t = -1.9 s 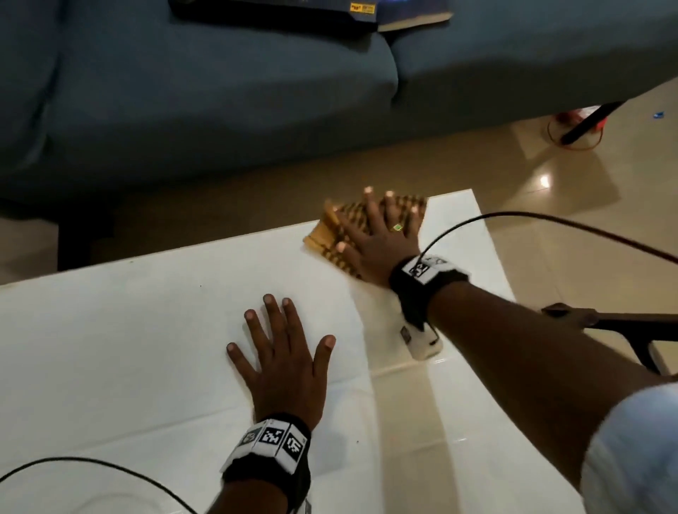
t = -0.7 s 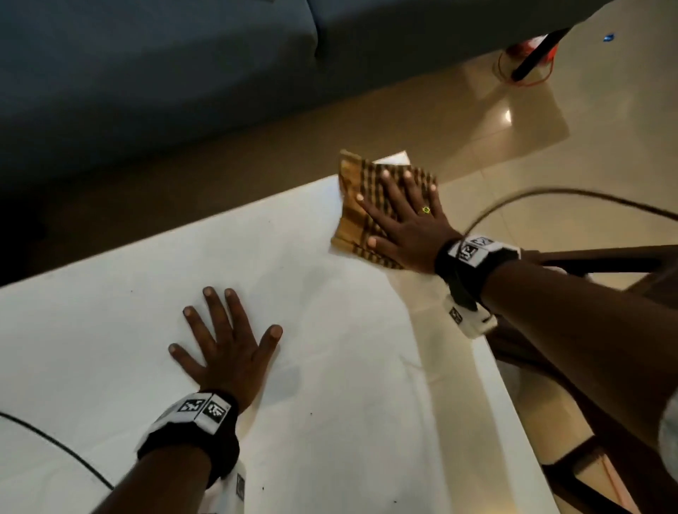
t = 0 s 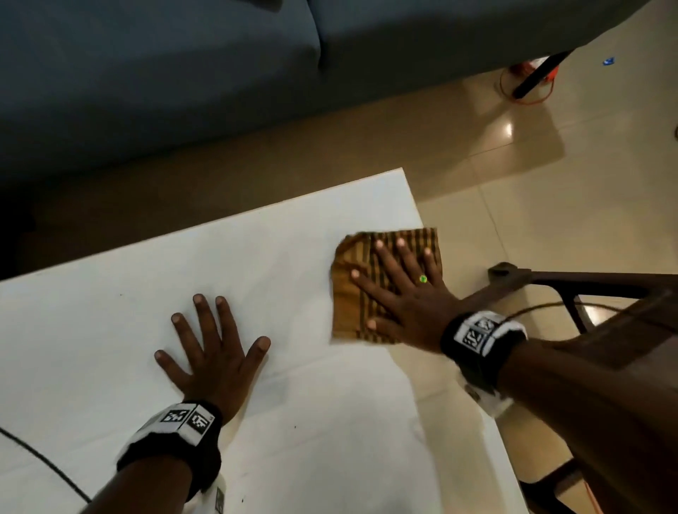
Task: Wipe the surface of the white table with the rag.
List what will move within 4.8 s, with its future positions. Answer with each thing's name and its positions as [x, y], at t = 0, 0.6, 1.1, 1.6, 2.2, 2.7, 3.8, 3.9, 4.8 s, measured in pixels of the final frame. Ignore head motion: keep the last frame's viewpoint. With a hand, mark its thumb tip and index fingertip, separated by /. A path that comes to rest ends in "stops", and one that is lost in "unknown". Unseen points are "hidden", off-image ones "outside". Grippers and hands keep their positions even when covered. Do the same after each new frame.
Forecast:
brown checked rag: [385, 284] [387, 269] [447, 445] outside [357, 441] [300, 218] outside outside [229, 499]
left hand: [263, 338]/[222, 303] [268, 336]/[224, 299] [264, 333]/[222, 295] [263, 372]/[230, 326] [256, 375]/[232, 326] [246, 380]/[224, 327] [153, 488]/[112, 434] [153, 492]/[111, 443] [74, 437]/[27, 402]
right hand: [370, 317]/[358, 269] [373, 295]/[364, 253] [432, 474]/[422, 425] outside [332, 473]/[326, 421] [269, 222]/[270, 185] outside outside outside/[187, 497]

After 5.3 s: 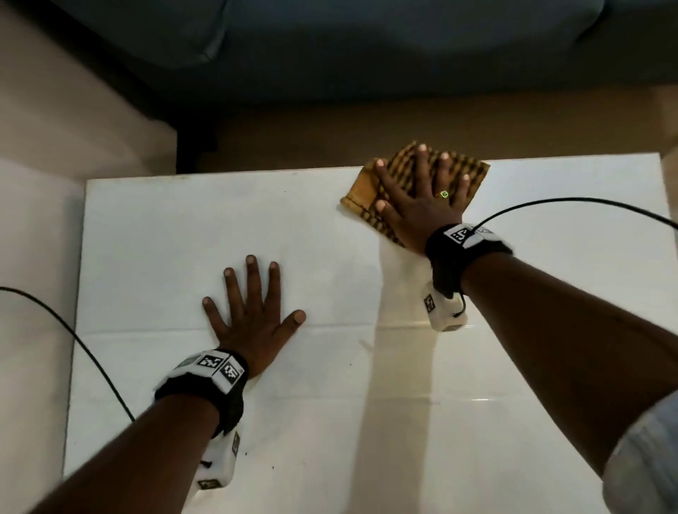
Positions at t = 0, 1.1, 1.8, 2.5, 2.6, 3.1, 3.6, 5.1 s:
brown checked rag: [413, 191] outside [291, 379] [232, 216] [231, 240] [254, 469] outside [112, 330]
left hand: [300, 311]/[271, 267] [218, 347]/[190, 300] [183, 351]/[162, 307] [169, 349]/[157, 303] [173, 348]/[158, 303] [177, 350]/[162, 305] [134, 375]/[102, 330] [30, 405]/[41, 373]
right hand: [380, 200]/[383, 162] outside [271, 416]/[255, 372] [208, 243]/[196, 207] [210, 268]/[194, 232] [231, 513]/[220, 461] outside [84, 367]/[66, 330]

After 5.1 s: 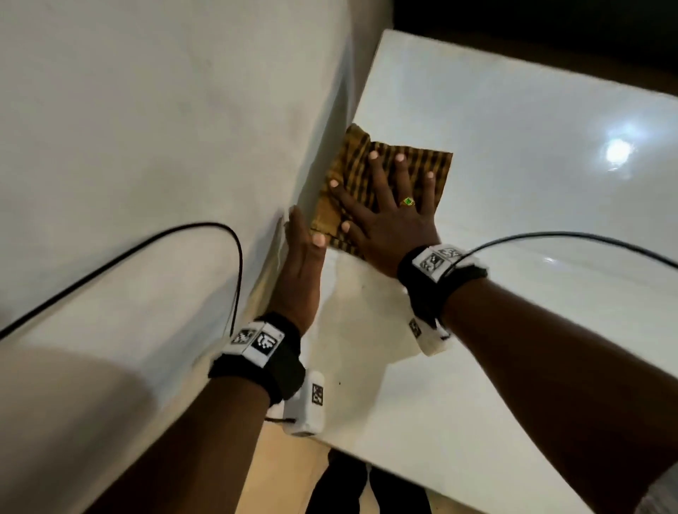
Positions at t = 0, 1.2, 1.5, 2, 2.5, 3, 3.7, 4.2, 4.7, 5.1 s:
brown checked rag: [381, 195] [282, 483] outside outside outside outside outside outside outside outside
left hand: [318, 234]/[295, 213] outside/[220, 485] outside outside outside outside outside outside outside outside
right hand: [343, 221]/[338, 179] outside/[246, 489] outside outside outside outside outside outside outside outside

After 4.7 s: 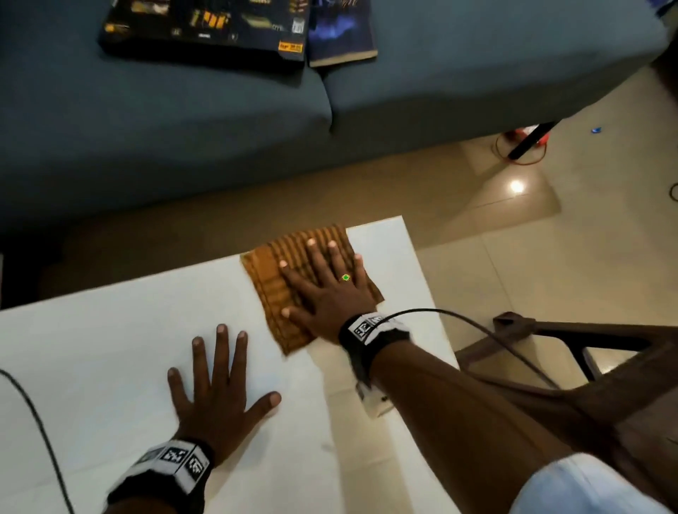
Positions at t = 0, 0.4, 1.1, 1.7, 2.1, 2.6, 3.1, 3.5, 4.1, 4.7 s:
brown checked rag: [309, 284] [365, 258] [327, 264] [371, 257] [312, 287] [357, 398] [375, 424] [375, 348] [396, 363] outside
left hand: [274, 387]/[243, 345] [276, 398]/[241, 338] [276, 394]/[244, 339] [273, 394]/[239, 335] [265, 387]/[240, 335] [261, 421]/[241, 362] [277, 441]/[247, 387] [278, 441]/[247, 387] [275, 442]/[244, 383] [277, 437]/[247, 383]
right hand: [287, 308]/[287, 262] [329, 271]/[341, 225] [292, 273]/[301, 226] [342, 265]/[353, 222] [291, 321]/[290, 270] [325, 439]/[336, 364] [347, 458]/[353, 378] [338, 372]/[353, 303] [369, 401]/[370, 328] outside

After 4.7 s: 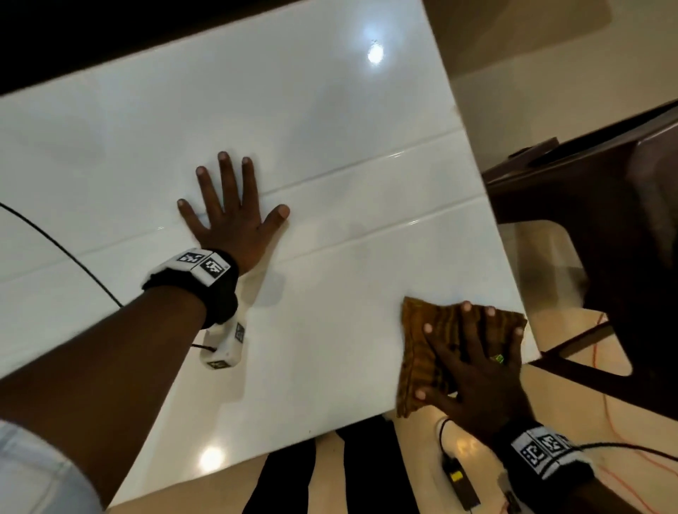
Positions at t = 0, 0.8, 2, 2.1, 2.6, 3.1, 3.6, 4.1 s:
brown checked rag: [456, 352] [282, 63] [336, 385] [309, 395] [205, 240] [114, 112] [165, 327] [165, 455]
left hand: [285, 208]/[249, 164] [178, 188]/[143, 156] [177, 228]/[149, 179] [169, 246]/[143, 194] [50, 246]/[14, 214] [43, 244]/[9, 210] [57, 243]/[24, 207] outside
right hand: [413, 394]/[424, 331] [246, 97]/[249, 25] [298, 413]/[312, 355] [268, 429]/[281, 370] [180, 277]/[166, 208] [72, 142]/[66, 78] [134, 368]/[129, 302] outside/[131, 445]

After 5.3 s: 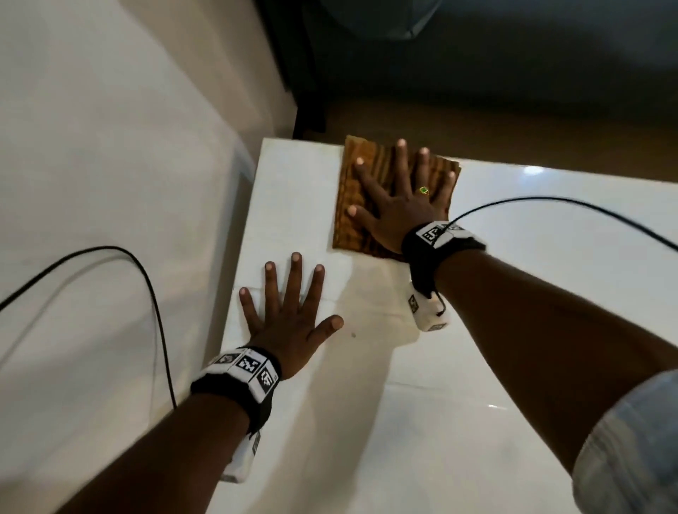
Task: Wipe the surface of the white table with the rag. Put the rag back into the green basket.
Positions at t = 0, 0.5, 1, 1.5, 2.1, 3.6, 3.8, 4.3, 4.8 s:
brown checked rag: [392, 199] [364, 439] outside [351, 204] [289, 233] outside hidden hidden hidden
left hand: [338, 318]/[319, 267] [325, 314]/[311, 269] [249, 344]/[222, 312] [234, 330]/[229, 312] [208, 329]/[230, 346] outside outside unknown
right hand: [350, 208]/[361, 161] [320, 452]/[327, 393] outside/[294, 480] [309, 208]/[331, 165] [238, 254]/[251, 201] outside unknown

